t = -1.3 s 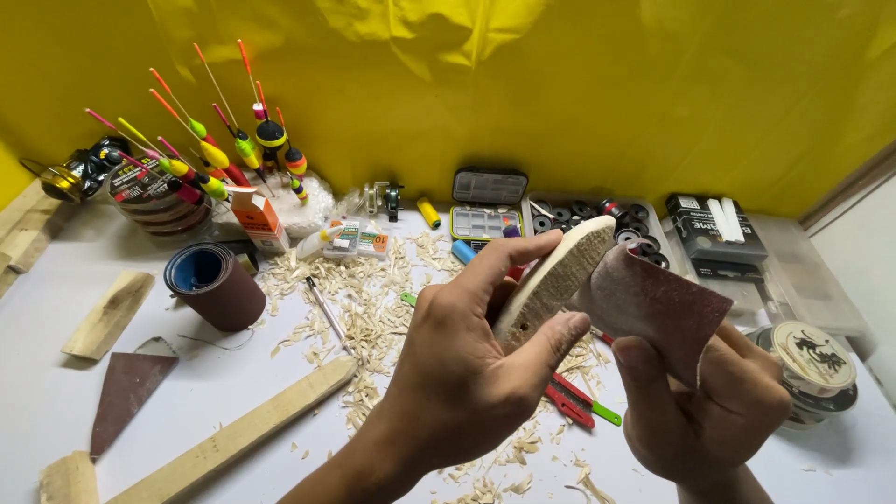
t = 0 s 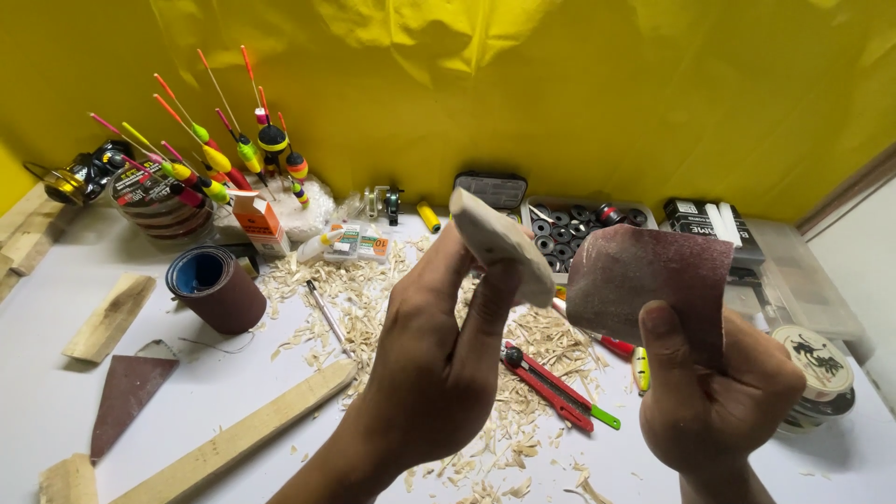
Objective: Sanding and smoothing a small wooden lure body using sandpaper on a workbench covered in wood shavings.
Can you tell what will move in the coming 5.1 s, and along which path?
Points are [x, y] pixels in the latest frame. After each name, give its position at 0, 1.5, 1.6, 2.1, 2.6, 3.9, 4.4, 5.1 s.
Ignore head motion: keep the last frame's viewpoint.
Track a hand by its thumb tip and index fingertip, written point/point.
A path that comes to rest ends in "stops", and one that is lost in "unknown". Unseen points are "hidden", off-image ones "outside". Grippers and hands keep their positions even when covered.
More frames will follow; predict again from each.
small carved wooden lure body: [504, 245] [558, 282] [545, 306] [538, 320] [571, 285] [547, 334] [590, 293] [562, 337]
curled maroon sandpaper sheet: [650, 287] [572, 347] [608, 309] [591, 322] [570, 348] [592, 336] [572, 351] [623, 329]
left hand: [505, 259]/[530, 249] [534, 281]/[537, 305] [533, 284]/[538, 310] [535, 290]/[536, 321] [536, 299]/[533, 330] [547, 305]/[536, 341] [547, 308]/[533, 340] [558, 311]/[540, 348]
right hand: [658, 309]/[701, 388] [569, 399]/[570, 366] [611, 345]/[628, 360] [595, 358]/[614, 370] [577, 380]/[586, 372] [591, 358]/[611, 389] [564, 378]/[586, 362] [607, 354]/[627, 393]

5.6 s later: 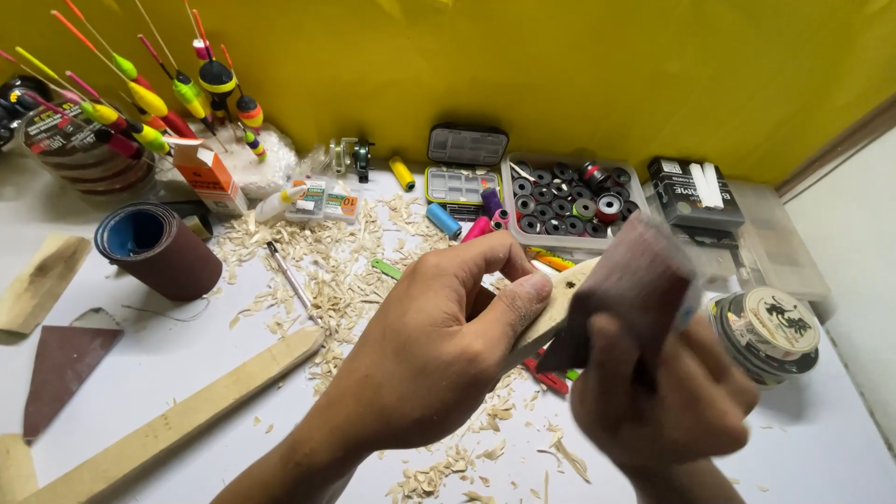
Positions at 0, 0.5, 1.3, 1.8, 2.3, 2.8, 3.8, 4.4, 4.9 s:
small carved wooden lure body: [554, 309] [559, 306] [558, 307] [558, 311] [580, 282] [580, 274] [566, 304] [560, 303] [569, 312]
curled maroon sandpaper sheet: [630, 291] [646, 274] [648, 271] [619, 304] [570, 345] [577, 339] [650, 284] [604, 330] [669, 286]
right hand: [612, 322]/[616, 338] [629, 295]/[629, 313] [628, 295]/[636, 345] [602, 334]/[630, 377] [558, 376]/[562, 355] [564, 364]/[578, 352] [638, 304]/[637, 359] [588, 354]/[613, 373] [654, 312]/[656, 368]

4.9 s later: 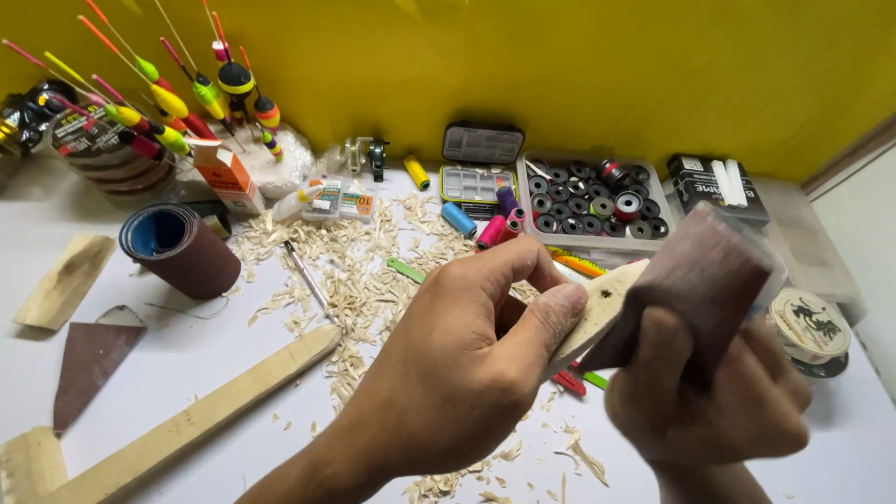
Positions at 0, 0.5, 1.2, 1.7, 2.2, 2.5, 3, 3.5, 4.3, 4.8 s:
small carved wooden lure body: [591, 314] [588, 310] [611, 283] [597, 306] [595, 307] [595, 307] [588, 306] [584, 298] [577, 304] [567, 303]
curled maroon sandpaper sheet: [693, 287] [671, 292] [596, 352] [670, 309] [697, 274] [687, 285] [693, 261] [667, 272] [651, 285] [610, 315]
left hand: [581, 291]/[552, 333] [577, 290]/[553, 331] [576, 290]/[554, 326] [587, 284]/[559, 326] [579, 287]/[555, 324] [584, 282]/[557, 324] [575, 281]/[547, 323] [569, 277]/[541, 319] stops
right hand: [677, 313]/[677, 371] [669, 315]/[677, 391] [582, 390]/[615, 366] [646, 327]/[660, 361] [677, 302]/[667, 353] [665, 312]/[664, 355] [676, 285]/[665, 334] [655, 285]/[658, 351] [636, 308]/[652, 358] [599, 336]/[616, 367]

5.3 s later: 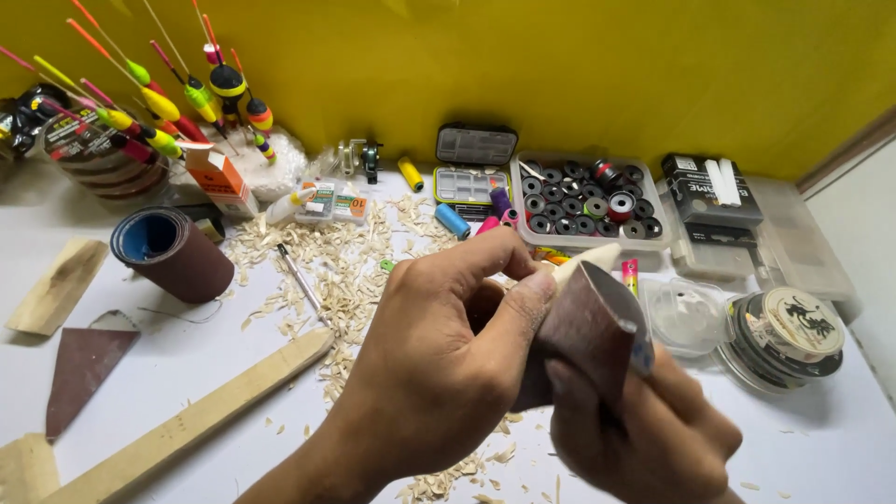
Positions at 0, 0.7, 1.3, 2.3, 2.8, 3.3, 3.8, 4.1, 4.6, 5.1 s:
small carved wooden lure body: [574, 267] [568, 290] [572, 270] [582, 304] [586, 312] [578, 302] stops
curled maroon sandpaper sheet: [587, 330] [648, 285] [600, 330] [665, 295] [695, 284] [687, 267] [676, 275] [699, 265] [684, 277] [664, 307]
left hand: [548, 278]/[534, 323] [548, 285]/[538, 325] [548, 285]/[537, 321] [560, 286]/[553, 325] [561, 287]/[551, 330] [554, 276]/[546, 321] stops
right hand: [578, 357]/[586, 344] [620, 303]/[619, 349] [580, 358]/[584, 374] [640, 315]/[638, 360] [672, 309]/[666, 358] [663, 295]/[657, 335] [658, 290]/[660, 349] [682, 288]/[662, 330] [659, 303]/[662, 359] [626, 323]/[653, 362]

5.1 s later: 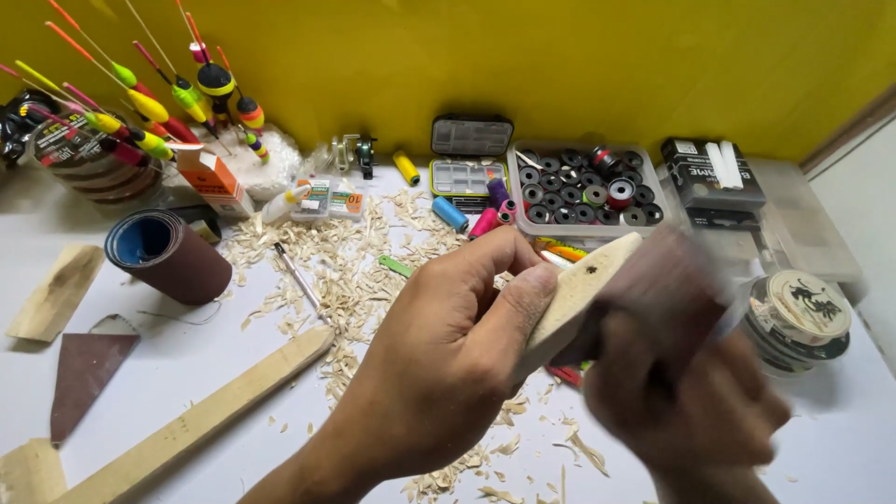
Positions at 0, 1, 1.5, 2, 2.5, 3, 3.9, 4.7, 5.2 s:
small carved wooden lure body: [574, 297] [573, 292] [569, 287] [577, 274] [575, 267] [573, 294] [553, 301] stops
curled maroon sandpaper sheet: [662, 297] [604, 332] [625, 307] [628, 303] [626, 296] [663, 267] [601, 312] [641, 280] [656, 267]
left hand: [548, 274]/[535, 319] [549, 279]/[539, 319] [553, 286]/[541, 317] [552, 295]/[545, 321] [551, 283]/[544, 310] [548, 283]/[540, 311] [543, 275]/[531, 306] stops
right hand: [624, 315]/[653, 353] [594, 353]/[622, 381] [610, 323]/[615, 354] [606, 323]/[622, 310] [607, 315]/[610, 342] [635, 291]/[627, 334] [580, 334]/[632, 315] [614, 301]/[622, 315] [631, 292]/[634, 347]

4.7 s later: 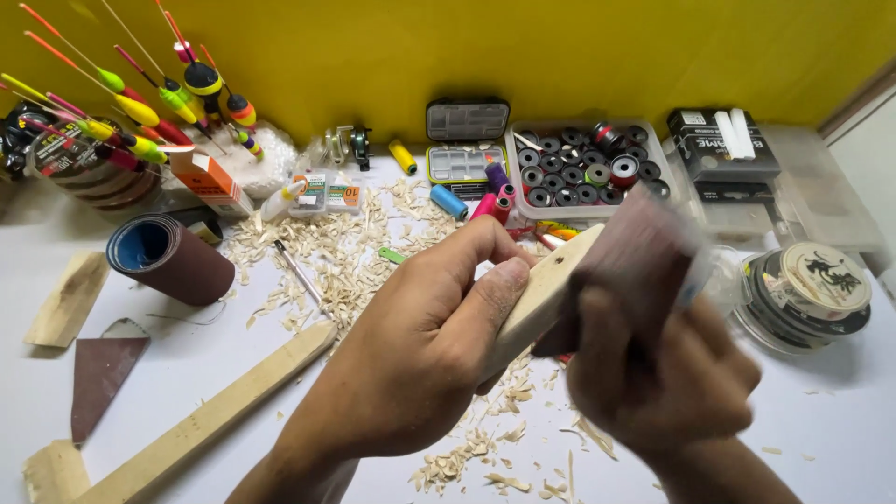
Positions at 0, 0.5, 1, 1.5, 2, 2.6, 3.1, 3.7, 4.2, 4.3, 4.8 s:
small carved wooden lure body: [540, 298] [541, 299] [551, 295] [540, 289] [519, 285] [532, 277] [528, 275] [540, 277] [549, 272] [542, 276] [558, 271]
curled maroon sandpaper sheet: [634, 266] [648, 252] [659, 239] [633, 225] [582, 256] [616, 217] [602, 219] [617, 211] [622, 206] [611, 243] [633, 211]
left hand: [526, 266]/[521, 304] [524, 266]/[523, 304] [528, 264]/[524, 305] [521, 254]/[511, 299] [512, 244]/[504, 291] [517, 246]/[509, 286] [511, 246]/[506, 286] [520, 254]/[511, 292] [526, 261]/[513, 299] [525, 261]/[511, 300] [539, 255]/[523, 294]
right hand: [606, 290]/[617, 302] [622, 280]/[630, 335] [632, 257]/[631, 307] [615, 244]/[617, 286] [572, 272]/[586, 311] [598, 233]/[598, 259] [586, 238]/[595, 265] [600, 222]/[600, 269] [607, 218]/[603, 258] [597, 262]/[598, 278] [613, 223]/[607, 250]

